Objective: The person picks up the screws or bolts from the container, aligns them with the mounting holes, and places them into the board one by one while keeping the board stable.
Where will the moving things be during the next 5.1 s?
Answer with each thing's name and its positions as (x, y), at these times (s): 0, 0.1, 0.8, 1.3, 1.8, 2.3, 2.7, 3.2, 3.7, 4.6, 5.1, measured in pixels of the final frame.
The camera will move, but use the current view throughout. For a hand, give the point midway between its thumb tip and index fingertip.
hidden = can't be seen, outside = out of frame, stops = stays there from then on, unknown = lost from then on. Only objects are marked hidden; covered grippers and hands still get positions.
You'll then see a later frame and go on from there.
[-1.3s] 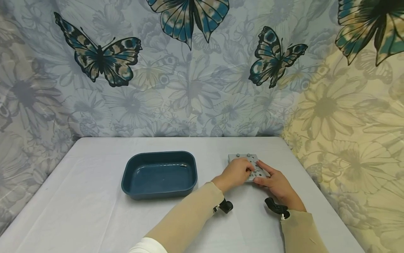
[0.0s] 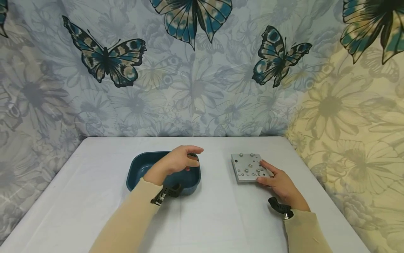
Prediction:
small silver screw: hidden hidden hidden hidden hidden hidden hidden (188, 166) (194, 162) (238, 165) (249, 166)
left hand: (208, 158) (202, 159) (194, 170) (195, 175) (195, 170) (196, 174) (196, 175) (196, 167) (201, 164) (246, 166) (259, 167)

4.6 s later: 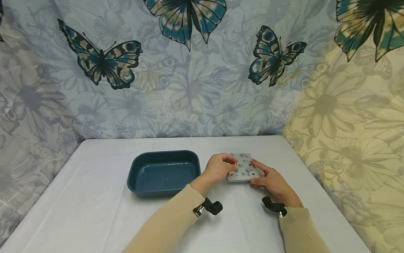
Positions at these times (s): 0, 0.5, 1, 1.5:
small silver screw: (235, 164) (246, 165) (252, 170) (253, 171)
left hand: (243, 166) (257, 166) (260, 169) (261, 170)

